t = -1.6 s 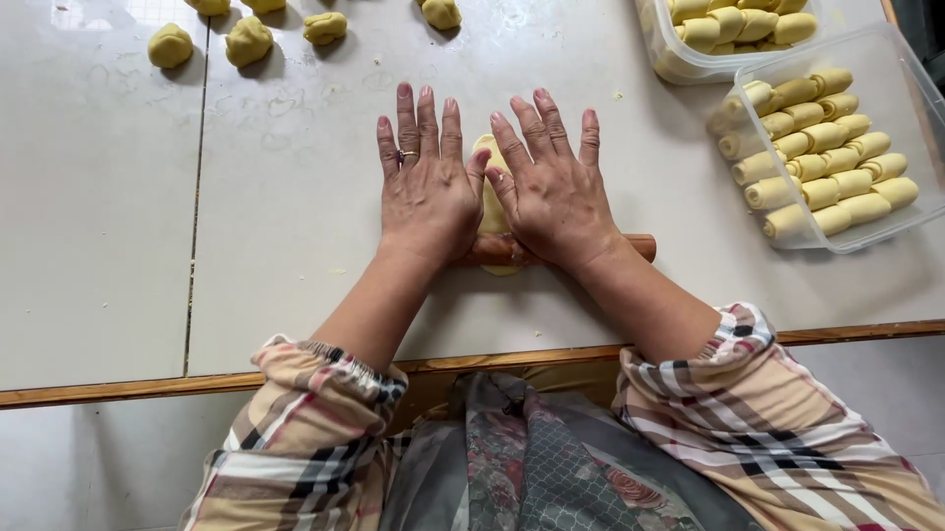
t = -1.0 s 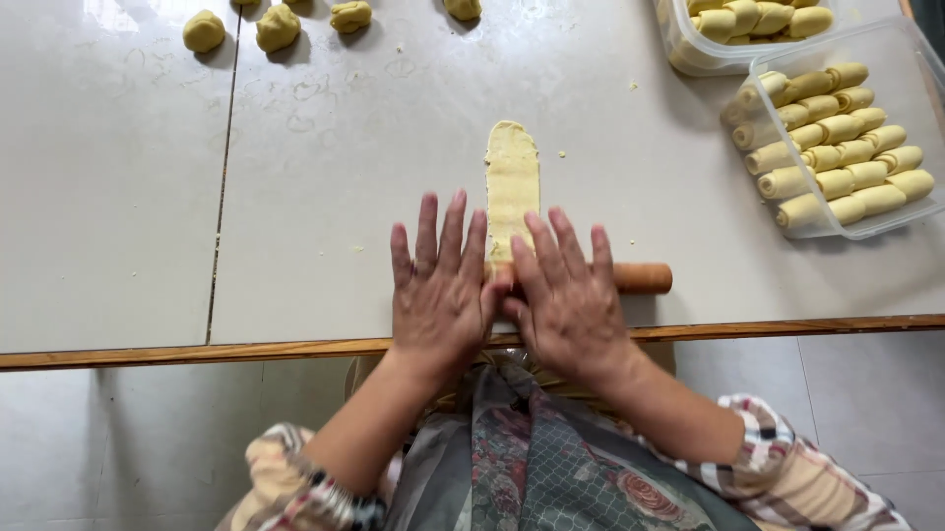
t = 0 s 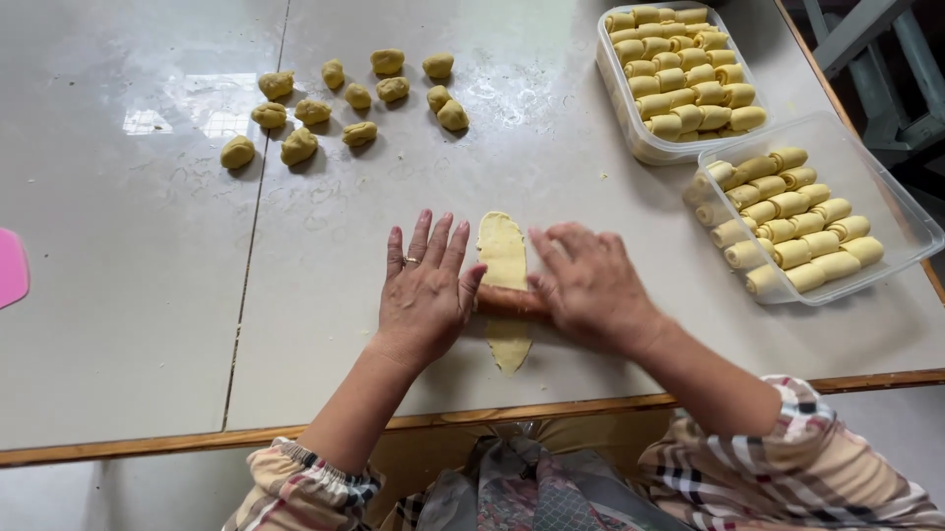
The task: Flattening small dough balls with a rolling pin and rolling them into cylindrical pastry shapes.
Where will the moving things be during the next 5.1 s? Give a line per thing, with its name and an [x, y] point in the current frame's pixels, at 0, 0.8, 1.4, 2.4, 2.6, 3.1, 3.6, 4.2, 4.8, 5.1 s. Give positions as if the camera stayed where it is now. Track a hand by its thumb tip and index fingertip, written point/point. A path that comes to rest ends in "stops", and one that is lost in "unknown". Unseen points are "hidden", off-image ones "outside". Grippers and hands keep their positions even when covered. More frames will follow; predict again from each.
wooden rolling pin: [509, 301] [512, 260] [509, 230] [501, 204] [502, 260] [492, 295] [497, 334] [497, 357] [498, 335] [499, 342]
left hand: [488, 272]/[465, 229] [496, 239]/[465, 195] [486, 189]/[447, 141] [461, 123]/[434, 88] [484, 169]/[464, 147] [490, 228]/[470, 192] [500, 336]/[470, 283] [487, 372]/[456, 307] [508, 401]/[476, 331] [505, 361]/[490, 314]
right hand: [528, 276]/[527, 232] [510, 265]/[507, 211] [521, 200]/[512, 152] [522, 222]/[524, 196] [518, 280]/[508, 237] [495, 252]/[490, 211] [506, 364]/[501, 306] [517, 387]/[511, 330] [550, 362]/[536, 319] [546, 372]/[528, 328]

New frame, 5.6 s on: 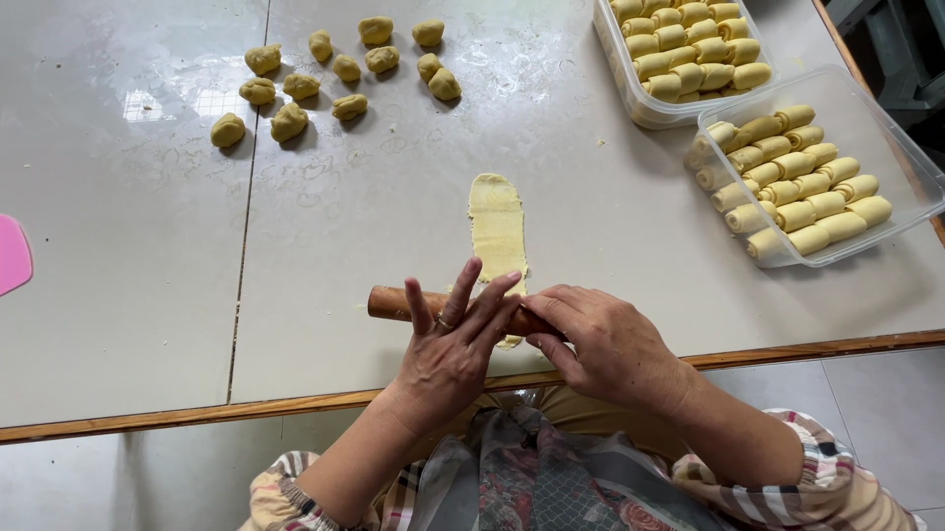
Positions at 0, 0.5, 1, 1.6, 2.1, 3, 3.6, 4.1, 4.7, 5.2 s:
wooden rolling pin: [487, 314] [538, 245] [547, 245] [569, 253] [582, 252] [575, 261] [508, 270] [493, 292] [493, 315] [524, 421]
left hand: [501, 331]/[519, 297] [534, 338]/[483, 275] [518, 320]/[486, 276] [494, 313]/[475, 275] [520, 316]/[449, 222] [509, 294]/[496, 286] [465, 298]/[461, 246] [482, 305]/[442, 247] [480, 323]/[448, 263] [467, 366]/[433, 301]
right hand: [528, 334]/[518, 306] [571, 277]/[567, 246] [585, 279]/[581, 249] [611, 288]/[605, 256] [623, 287]/[616, 257] [623, 301]/[615, 267] [543, 292]/[532, 257] [511, 330]/[505, 271] [512, 338]/[510, 280] [546, 332]/[540, 301]

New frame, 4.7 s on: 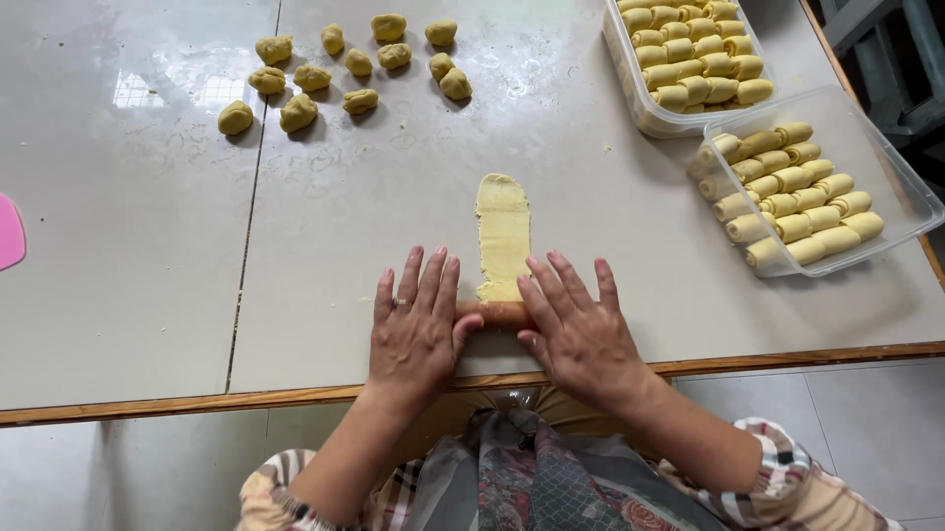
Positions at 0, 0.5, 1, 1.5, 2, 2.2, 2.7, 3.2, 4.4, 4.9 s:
wooden rolling pin: [498, 314] [529, 420] [538, 350] [630, 231] [629, 213] [626, 200] [638, 198] stops
yellow dough piece: [503, 248] [503, 248] [503, 248] [503, 248] [503, 248] [503, 248] [507, 248] [506, 255] [509, 272] [517, 295]
left hand: [485, 321]/[455, 261] [473, 363]/[443, 297] [504, 432]/[483, 339] [540, 429]/[548, 342] [523, 374]/[533, 291] [480, 225]/[479, 181] [496, 204]/[508, 188] [497, 211]/[500, 183] [498, 258]/[494, 208] [501, 300]/[508, 260]
right hand: [517, 337]/[517, 279] [551, 332]/[547, 300] [600, 278]/[609, 300] [655, 277]/[665, 248] [647, 244]/[662, 227] [639, 226]/[658, 205] [529, 193]/[512, 184] [511, 200]/[512, 196] [525, 248]/[508, 211] [531, 297]/[509, 265]

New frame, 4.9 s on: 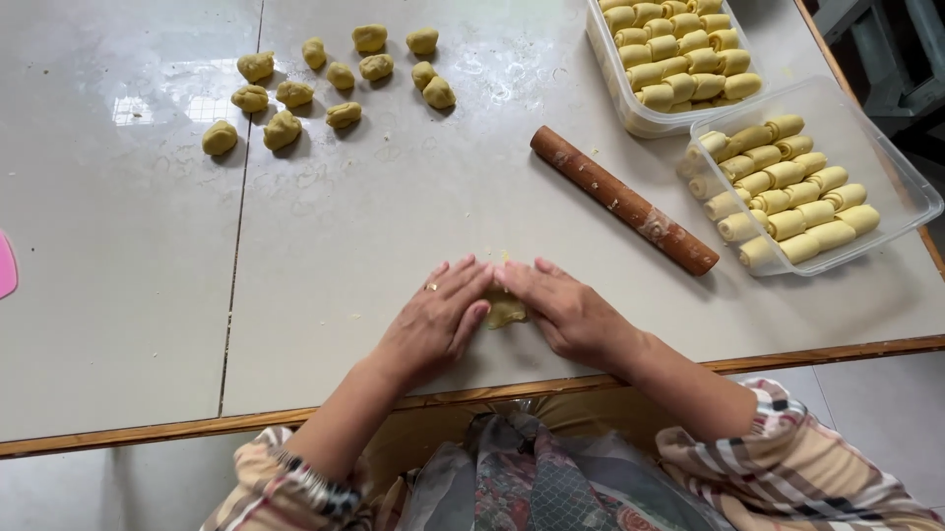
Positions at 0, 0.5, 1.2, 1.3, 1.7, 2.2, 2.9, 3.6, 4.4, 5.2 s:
wooden rolling pin: [625, 201] [625, 201] [625, 201] [625, 201] [625, 201] [625, 201] [625, 201] [625, 201] [578, 250] [537, 262]
yellow dough piece: [505, 305] [507, 304] [495, 324] [494, 320] [491, 284] [486, 211] [520, 276] [495, 291] [497, 280] [497, 280]
left hand: [489, 310]/[496, 269] [480, 320]/[488, 297] [499, 339]/[485, 303] [499, 331]/[485, 303] [493, 295]/[483, 272] [484, 219]/[475, 196] [527, 294]/[526, 241] [487, 270]/[493, 249] [457, 294]/[432, 239] [476, 218]/[447, 187]
right hand: [519, 306]/[496, 275] [528, 305]/[507, 281] [511, 340]/[507, 317] [508, 336]/[504, 315] [504, 290]/[499, 270] [496, 216]/[500, 207] [533, 241]/[526, 241] [501, 325]/[505, 314] [576, 270]/[552, 225] [501, 244]/[494, 208]

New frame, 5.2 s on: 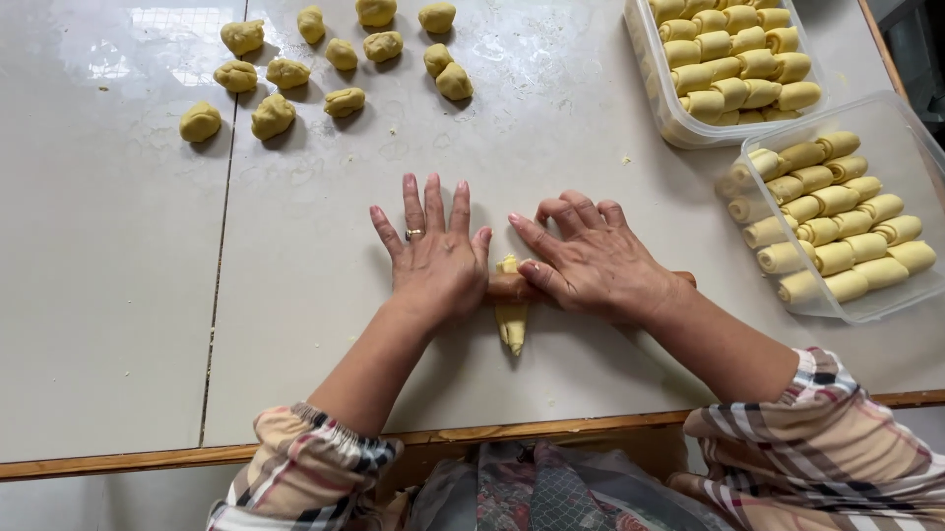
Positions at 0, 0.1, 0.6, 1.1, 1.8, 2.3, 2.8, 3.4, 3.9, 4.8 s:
wooden rolling pin: [561, 288] [562, 282] [559, 267] [536, 225] [531, 292] [548, 332] [546, 351] [548, 398] [549, 329] [534, 265]
left hand: [493, 230]/[461, 189] [486, 215]/[454, 173] [512, 254]/[484, 205] [487, 151]/[449, 107] [486, 213]/[472, 176] [525, 358]/[486, 282] [510, 330]/[477, 274] [499, 437]/[483, 357] [522, 328]/[490, 258] [487, 231]/[453, 172]
right hand: [521, 265]/[513, 218] [520, 251]/[516, 207] [534, 287]/[533, 224] [518, 179]/[521, 144] [517, 319]/[535, 276] [539, 392]/[533, 328] [537, 361]/[535, 300] [579, 408]/[542, 384] [555, 343]/[538, 301] [541, 281]/[527, 225]

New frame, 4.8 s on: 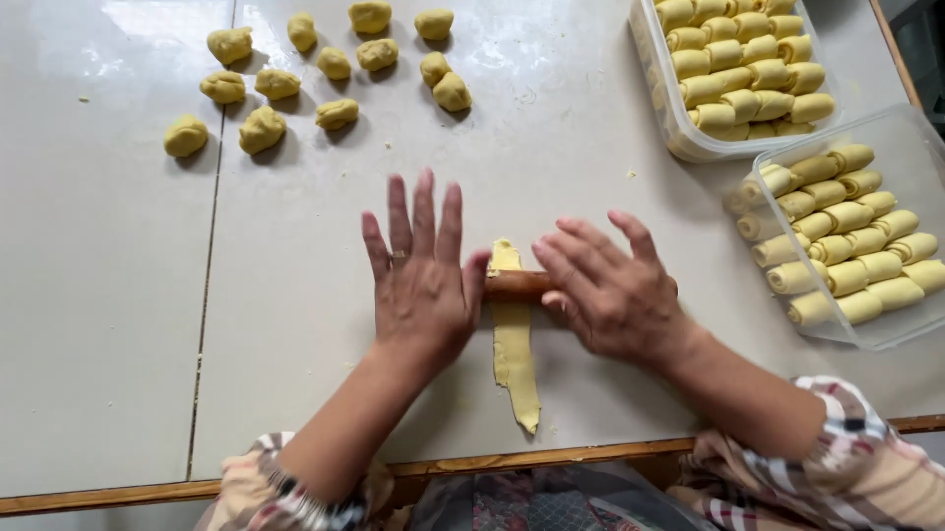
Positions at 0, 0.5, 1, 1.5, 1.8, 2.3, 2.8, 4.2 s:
wooden rolling pin: [539, 288] [529, 246] [521, 228] [528, 313] [534, 340] [532, 356] [541, 409] [549, 411]
left hand: [489, 251]/[454, 187] [506, 199]/[469, 164] [438, 124]/[390, 71] [514, 262]/[482, 217] [526, 332]/[487, 267] [507, 291]/[472, 240] [550, 432]/[499, 330] [532, 468]/[494, 362]
right hand: [546, 304]/[531, 244] [519, 221]/[516, 187] [532, 210]/[547, 169] [526, 338]/[529, 273] [537, 359]/[537, 291] [527, 312]/[519, 260] [537, 424]/[546, 378] [559, 446]/[548, 399]

